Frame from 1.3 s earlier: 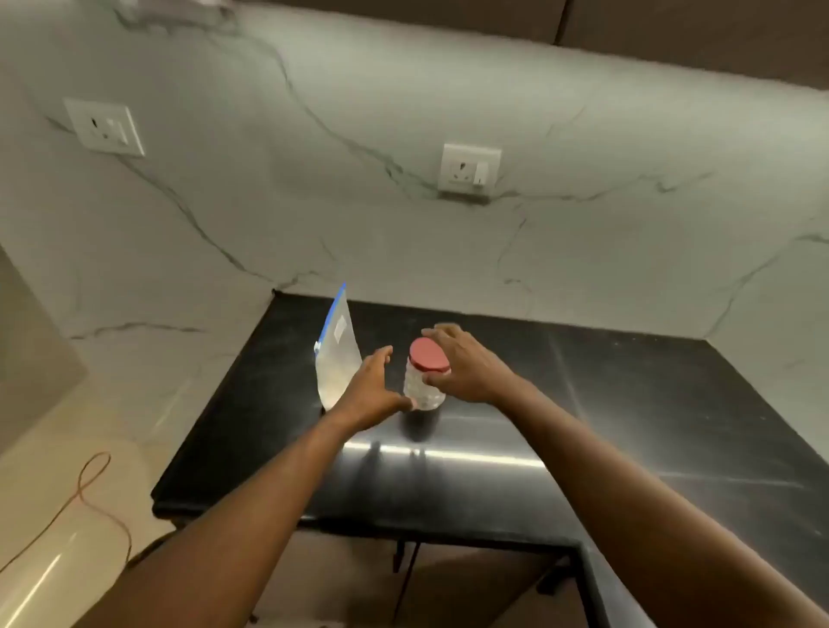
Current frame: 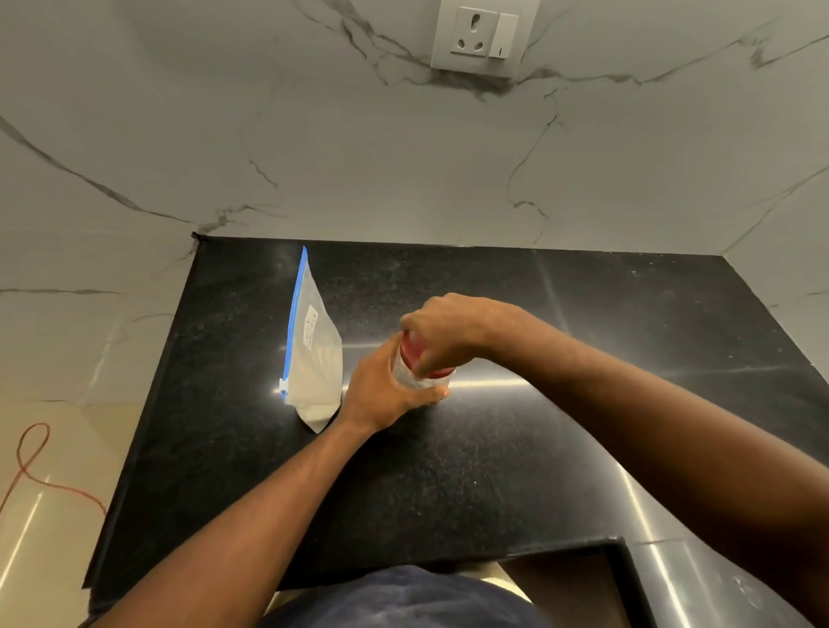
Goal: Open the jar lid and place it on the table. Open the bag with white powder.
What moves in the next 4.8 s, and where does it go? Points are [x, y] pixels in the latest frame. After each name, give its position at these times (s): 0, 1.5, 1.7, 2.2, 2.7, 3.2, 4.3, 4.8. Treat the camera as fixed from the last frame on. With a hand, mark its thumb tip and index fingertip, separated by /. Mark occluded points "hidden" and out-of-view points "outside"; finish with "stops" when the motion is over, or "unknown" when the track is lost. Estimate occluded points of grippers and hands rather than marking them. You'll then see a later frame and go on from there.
red jar lid: [422, 356] [504, 338] [499, 352] stops
clear bag with blue zipper: [312, 347] [312, 347] [312, 347] [312, 347] [316, 387] [313, 358] stops
left hand: [454, 385]/[425, 338] [462, 392]/[417, 338] [461, 400]/[396, 339] [377, 385]/[360, 375] [292, 410]/[275, 399] [286, 417]/[286, 412] [294, 334]/[305, 328] [302, 341]/[313, 332]
right hand: [413, 368]/[407, 336] [483, 351]/[513, 336] [479, 374]/[505, 351] [388, 346]/[382, 333] [287, 385]/[248, 388] [318, 278]/[287, 271] [298, 317]/[299, 328] [309, 320]/[307, 330]

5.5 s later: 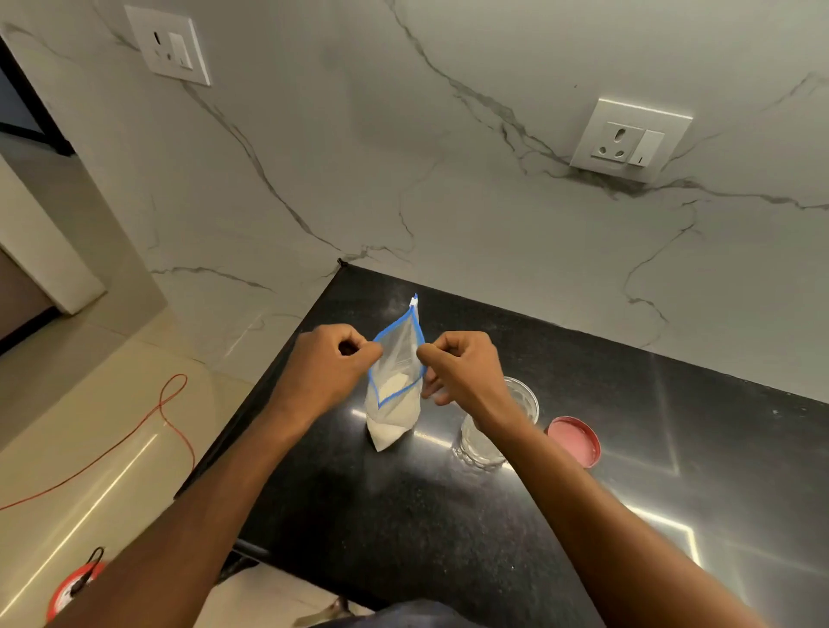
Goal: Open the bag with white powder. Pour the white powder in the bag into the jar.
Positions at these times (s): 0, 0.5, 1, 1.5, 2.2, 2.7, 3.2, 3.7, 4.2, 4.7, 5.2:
clear bag with blue zipper: [395, 382] [397, 386] [414, 355] [534, 305] [634, 380] [613, 380] [601, 377] [596, 370] [590, 365] stops
left hand: [373, 348]/[368, 361] [405, 330]/[415, 335] [430, 297]/[427, 317] [586, 227]/[574, 262] [579, 342]/[578, 341] [529, 351]/[529, 348] [517, 354]/[515, 349] [511, 351]/[509, 345] [500, 354]/[502, 348] stops
right hand: [420, 350]/[421, 363] [425, 353]/[423, 362] [454, 342]/[445, 333] [588, 328]/[572, 328] [763, 367]/[786, 364] [742, 352]/[765, 353] [727, 336]/[754, 340] [711, 328]/[732, 333] [700, 321]/[719, 325] [694, 316]/[713, 317] [693, 314]/[711, 312]

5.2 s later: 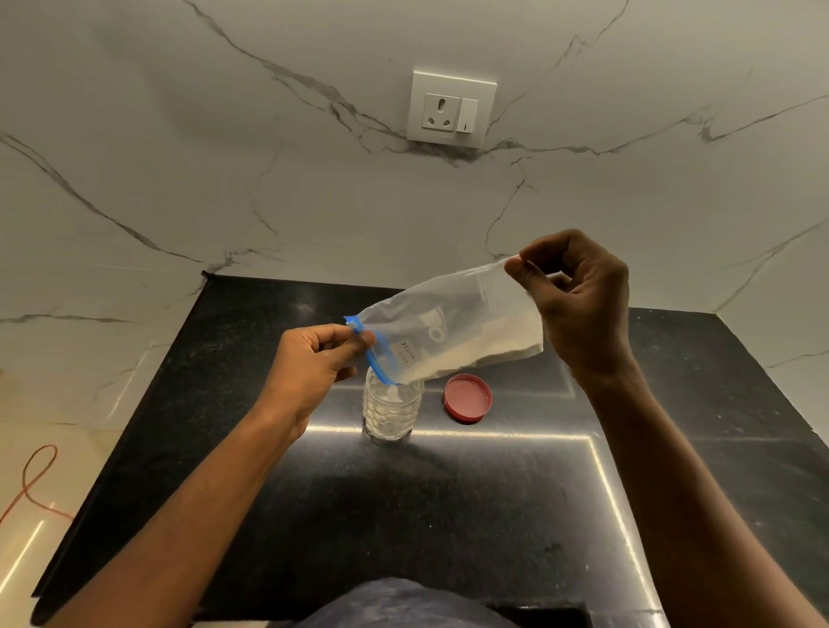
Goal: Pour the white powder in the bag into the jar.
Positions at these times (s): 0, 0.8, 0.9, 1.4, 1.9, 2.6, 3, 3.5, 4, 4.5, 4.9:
left hand: [369, 335]/[369, 329] [364, 335]/[365, 331] [363, 337]/[364, 330] [362, 340]/[363, 333] [361, 343]/[362, 336] [359, 341]/[360, 335] [356, 344]/[357, 337] [364, 346]/[364, 340] [363, 348]/[361, 341] [363, 351]/[362, 346] [364, 355]/[363, 349]
right hand: [512, 261]/[523, 257] [510, 256]/[525, 252] [510, 256]/[524, 252] [504, 257]/[516, 250] [496, 250]/[504, 245] [493, 248]/[504, 244] [493, 254]/[502, 250] [499, 251]/[507, 249] [495, 248]/[503, 248] [490, 249]/[494, 250] [491, 253]/[496, 252]

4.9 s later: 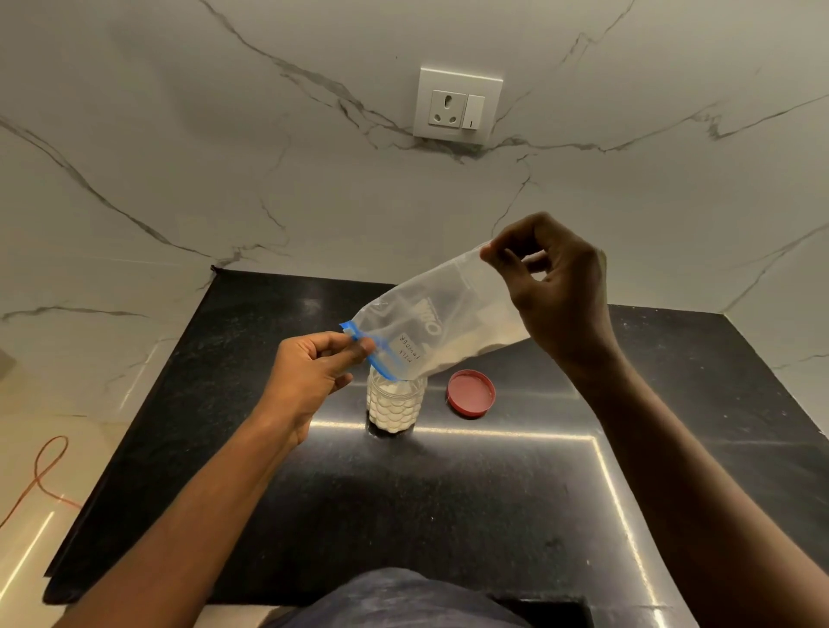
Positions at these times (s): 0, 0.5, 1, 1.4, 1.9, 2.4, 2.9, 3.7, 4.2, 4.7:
clear bag with blue zipper: [440, 315] [448, 316] [460, 327] [454, 328] [446, 328] [425, 320] [424, 319] [424, 320] [420, 313] [425, 327]
left hand: [368, 346]/[367, 341] [366, 346]/[367, 342] [482, 302]/[466, 265] [483, 289]/[482, 291] [378, 348]/[356, 330] [356, 350]/[348, 335] stops
right hand: [494, 245]/[499, 245] [503, 245]/[510, 244] [508, 265]/[522, 255] [501, 345]/[508, 316] [510, 336]/[511, 335] [486, 314]/[495, 317] [488, 313]/[496, 313] [497, 327]/[506, 309] [506, 324]/[509, 304] [467, 366]/[473, 331]

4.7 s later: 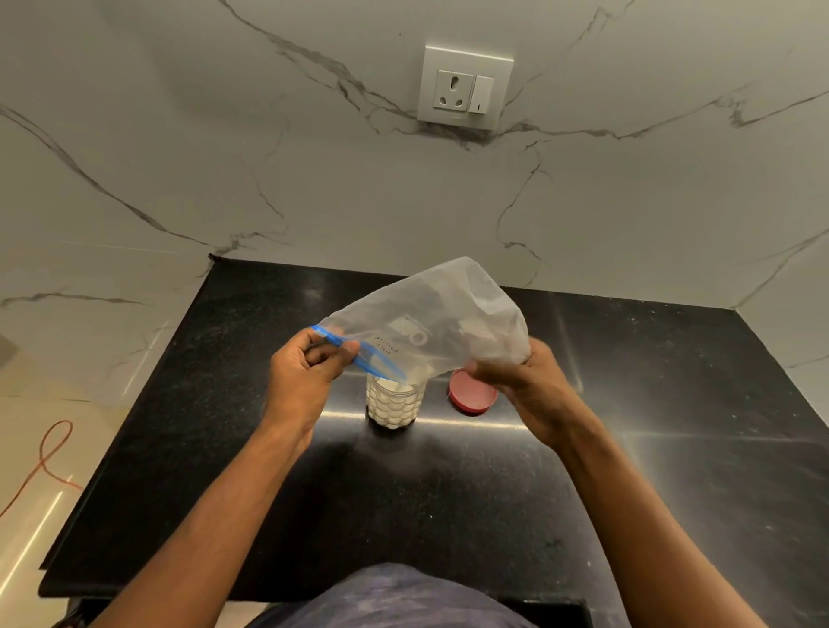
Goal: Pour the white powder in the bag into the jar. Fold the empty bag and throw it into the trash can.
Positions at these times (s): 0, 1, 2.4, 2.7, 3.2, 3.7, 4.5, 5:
clear bag with blue zipper: [426, 322] [408, 297] [426, 295] [434, 307] [423, 304] [433, 318] [439, 267] [389, 312]
left hand: [353, 345]/[345, 334] [345, 349]/[334, 339] [363, 354]/[356, 344] [361, 354]/[356, 344] [361, 344]/[356, 330] [357, 338]/[356, 328] [401, 170]/[397, 174] [409, 219]/[409, 217]
right hand: [469, 364]/[475, 327] [439, 351]/[439, 325] [446, 342]/[448, 329] [481, 301]/[540, 243] [463, 256]/[467, 241] [458, 305]/[463, 224] [487, 276]/[532, 231] [445, 224]/[439, 201]

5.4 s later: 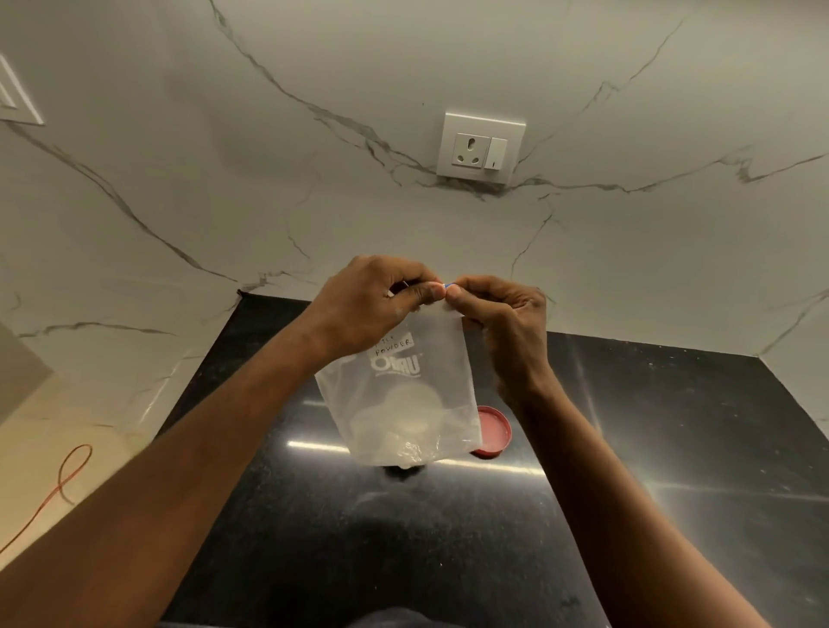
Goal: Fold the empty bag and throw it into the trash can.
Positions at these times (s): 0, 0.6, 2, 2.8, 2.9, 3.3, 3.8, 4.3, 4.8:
clear bag with blue zipper: [403, 374] [435, 367] [411, 369] [415, 358] [420, 361] [400, 368] [397, 392] [376, 382] [362, 394]
left hand: [435, 289]/[439, 287] [391, 288]/[397, 284] [380, 354]/[371, 328] [350, 379]/[372, 355] [348, 385]/[378, 358] [365, 364]/[368, 349] [386, 385]/[393, 371] [380, 371]/[398, 362] [340, 361]/[357, 364]
right hand: [452, 288]/[444, 290] [495, 274]/[493, 274] [435, 396]/[430, 354] [466, 391]/[450, 369] [468, 396]/[451, 377] [490, 371]/[450, 361] [411, 380]/[426, 337] [390, 425]/[377, 360] [389, 387]/[411, 343]

